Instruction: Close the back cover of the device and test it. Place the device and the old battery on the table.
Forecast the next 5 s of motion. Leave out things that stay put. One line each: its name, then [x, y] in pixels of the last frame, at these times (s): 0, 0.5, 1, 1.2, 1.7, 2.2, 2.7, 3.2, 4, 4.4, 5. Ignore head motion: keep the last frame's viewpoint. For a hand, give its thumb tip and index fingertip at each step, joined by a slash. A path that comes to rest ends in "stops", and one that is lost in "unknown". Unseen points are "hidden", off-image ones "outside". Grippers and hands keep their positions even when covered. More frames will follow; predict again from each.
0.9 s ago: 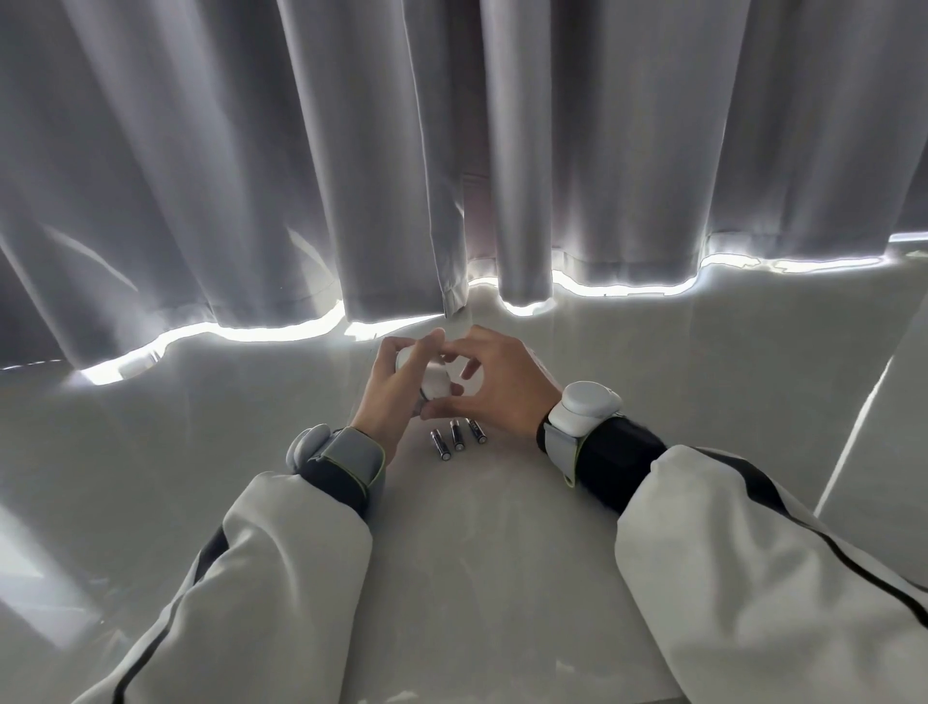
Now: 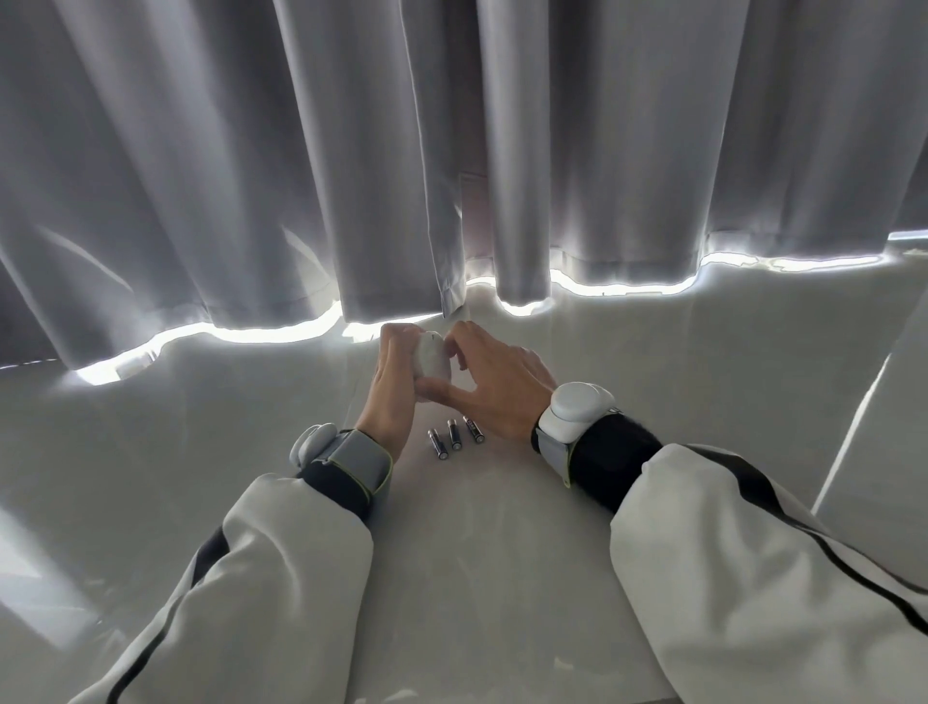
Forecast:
round white puck light: [431, 360] [439, 365] [440, 361] [441, 360] [442, 357] [442, 354] [443, 354] [444, 354] [444, 354] [434, 351] [429, 391]
left hand: [416, 321]/[431, 339] [418, 316]/[420, 349] [426, 315]/[425, 346] [427, 313]/[427, 341] [468, 362]/[459, 324] [475, 369]/[457, 320] [489, 376]/[458, 316] [487, 381]/[457, 316] [482, 381]/[456, 320] [458, 374]/[430, 334] [449, 384]/[417, 363]
right hand: [414, 374]/[456, 360] [435, 340]/[463, 369] [453, 325]/[444, 372] [452, 323]/[436, 372] [446, 321]/[419, 343] [436, 339]/[419, 345] [455, 303]/[423, 333] [426, 347]/[416, 355] [448, 315]/[427, 338] [425, 359]/[436, 328] [472, 353]/[455, 343]

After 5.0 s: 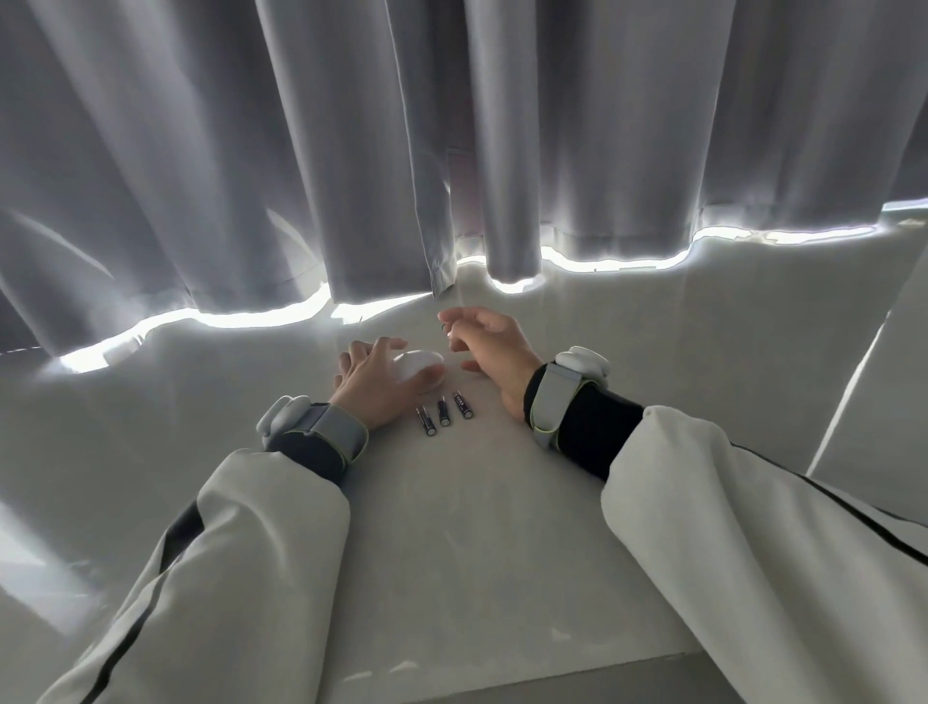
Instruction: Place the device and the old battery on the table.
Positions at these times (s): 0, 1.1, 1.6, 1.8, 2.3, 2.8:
round white puck light: [418, 369] [439, 366] hidden hidden hidden hidden
bunch of three small batteries: [444, 412] [599, 390] outside outside outside outside
left hand: [437, 360]/[405, 341] [489, 389]/[486, 401] outside/[911, 351] outside/[905, 340] [922, 342]/[898, 330] [914, 341]/[896, 334]
right hand: [459, 329]/[442, 319] [577, 401]/[562, 395] outside outside outside outside

